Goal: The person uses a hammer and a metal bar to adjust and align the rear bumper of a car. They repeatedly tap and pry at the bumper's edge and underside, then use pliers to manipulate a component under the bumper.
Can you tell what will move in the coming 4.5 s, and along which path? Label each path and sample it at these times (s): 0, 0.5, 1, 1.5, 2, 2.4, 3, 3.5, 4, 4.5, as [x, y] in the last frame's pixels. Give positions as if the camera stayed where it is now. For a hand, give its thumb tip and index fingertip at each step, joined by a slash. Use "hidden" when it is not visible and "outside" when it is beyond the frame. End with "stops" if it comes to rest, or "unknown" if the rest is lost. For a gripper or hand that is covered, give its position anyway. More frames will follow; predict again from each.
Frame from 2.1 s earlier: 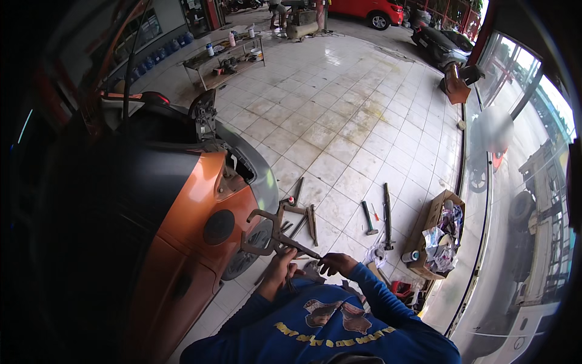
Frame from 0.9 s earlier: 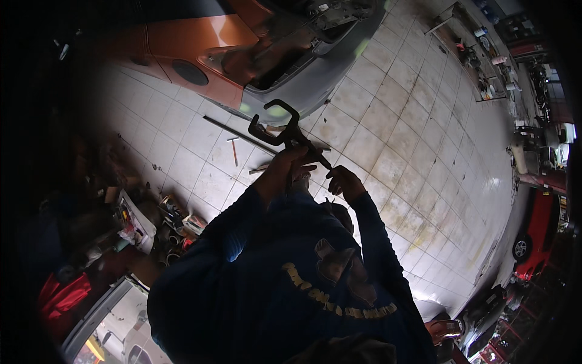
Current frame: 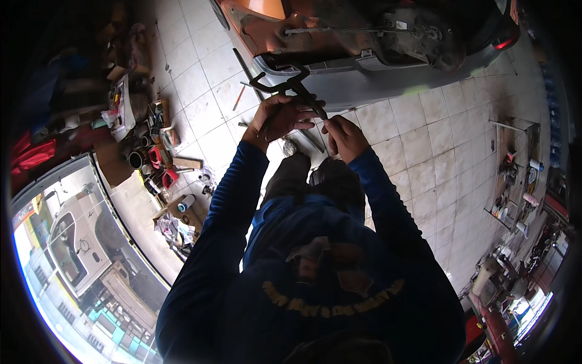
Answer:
rusty locking C-clamp pliers: [295, 86] [291, 71] [285, 69] [280, 72] [286, 87] [286, 88] [278, 94] [281, 94] stops
left hand: [289, 95]/[316, 98] [273, 76]/[308, 76] [269, 79]/[304, 77] [265, 99]/[298, 90] [274, 115]/[297, 115] [275, 115]/[293, 111] [261, 121]/[275, 118] [261, 121]/[279, 115] [256, 109]/[288, 105] [266, 107]/[291, 103]
right hand: [327, 120]/[329, 133] [321, 104]/[321, 115] [319, 95]/[319, 111] [301, 131]/[296, 140] [315, 139]/[307, 147] [301, 146]/[312, 147] [288, 146]/[293, 153] stops

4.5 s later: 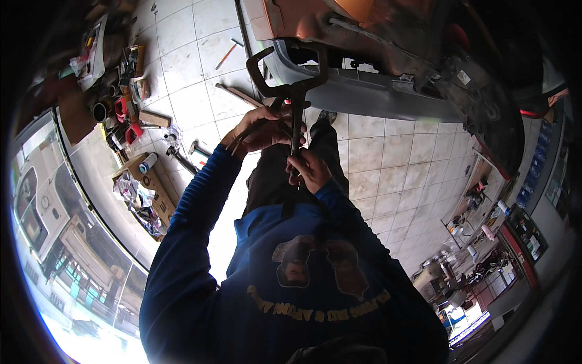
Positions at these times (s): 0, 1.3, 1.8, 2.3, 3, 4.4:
left hand: [275, 114]/[304, 111] [282, 114]/[309, 114] [284, 116]/[309, 115] [287, 113]/[310, 115] [291, 113]/[311, 113] [296, 109]/[310, 111]
right hand: [291, 157]/[289, 161] [298, 169]/[291, 171] [298, 172]/[285, 175] [304, 169]/[287, 175] [300, 169]/[289, 172] [301, 161]/[295, 166]

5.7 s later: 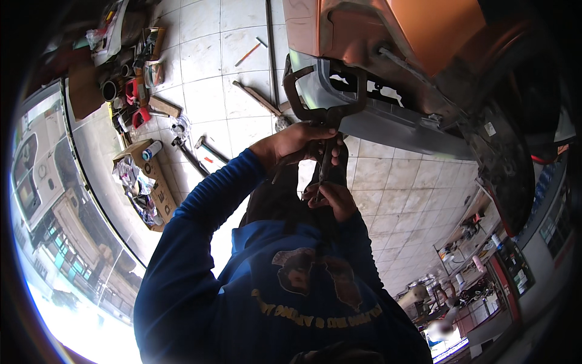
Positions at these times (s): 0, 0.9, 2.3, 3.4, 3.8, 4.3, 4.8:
right hand: [321, 186]/[311, 189] [327, 189]/[312, 195] [315, 193]/[312, 194] [306, 191]/[312, 192] [313, 192]/[314, 195] stops

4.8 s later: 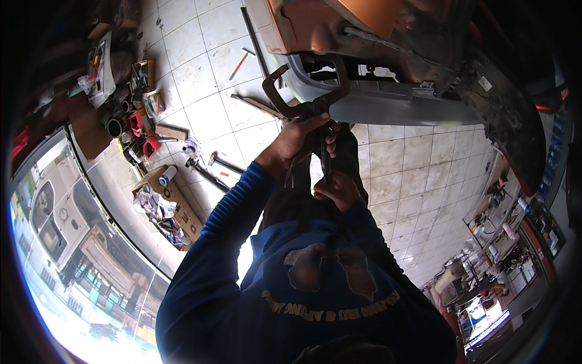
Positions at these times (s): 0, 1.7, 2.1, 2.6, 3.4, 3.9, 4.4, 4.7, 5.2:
rusty locking C-clamp pliers: [318, 107] [299, 129] [298, 129] [307, 110] [308, 116] stops
left hand: [327, 113]/[334, 127] [296, 142]/[320, 146] [299, 154]/[317, 152] [275, 160]/[289, 157] [321, 137]/[318, 141] [320, 133]/[318, 133] [314, 130]/[319, 132] [324, 132]/[321, 140] [315, 127]/[317, 127]
right hand: [316, 185]/[317, 188] [325, 78]/[322, 86] [317, 53]/[315, 52] [315, 45]/[316, 41] [337, 130]/[329, 140] [327, 164]/[316, 172] [328, 162]/[317, 178] [324, 162]/[317, 180] [320, 159]/[304, 168]

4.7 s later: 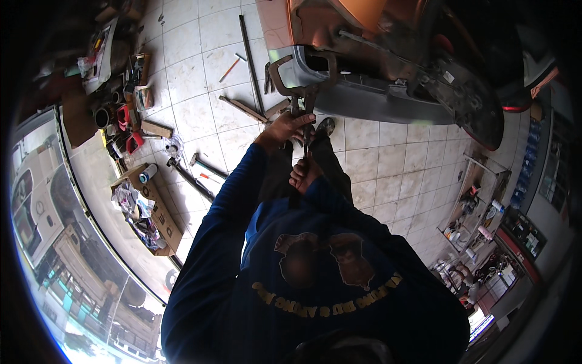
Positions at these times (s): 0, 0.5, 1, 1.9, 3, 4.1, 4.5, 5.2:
left hand: [314, 115]/[311, 125] [306, 112]/[306, 116] [237, 183]/[238, 190] outside [236, 226]/[234, 223] unknown
right hand: [310, 150]/[303, 165] [307, 146]/[291, 156] [347, 148]/[342, 151] [363, 177]/[362, 185] [313, 156]/[313, 157] [288, 41]/[282, 38] [296, 38]/[291, 34] [338, 196]/[346, 194]

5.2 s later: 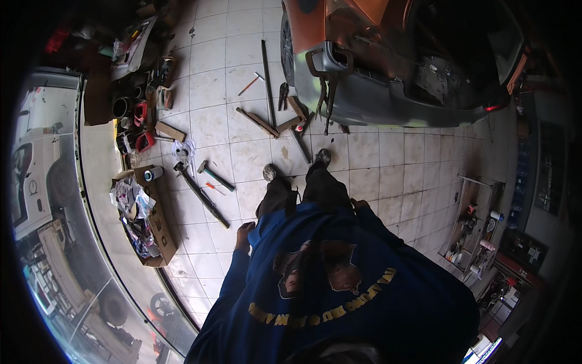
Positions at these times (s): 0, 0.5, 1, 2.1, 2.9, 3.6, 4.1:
cross-peen hammer with worn wooden handle: hidden hidden hidden [291, 113] [302, 115] [282, 138] [263, 151]
left hand: [253, 222]/[255, 221] [255, 208]/[255, 208] [287, 219]/[284, 221] [289, 192]/[286, 193] [287, 188]/[285, 181] [301, 170]/[294, 167] [272, 169]/[276, 171]
right hand: [345, 196]/[352, 197] [345, 202]/[344, 211] [346, 224]/[345, 221] [326, 182]/[332, 179] [304, 110]/[309, 107] [312, 177]/[317, 179] [297, 115]/[307, 109]

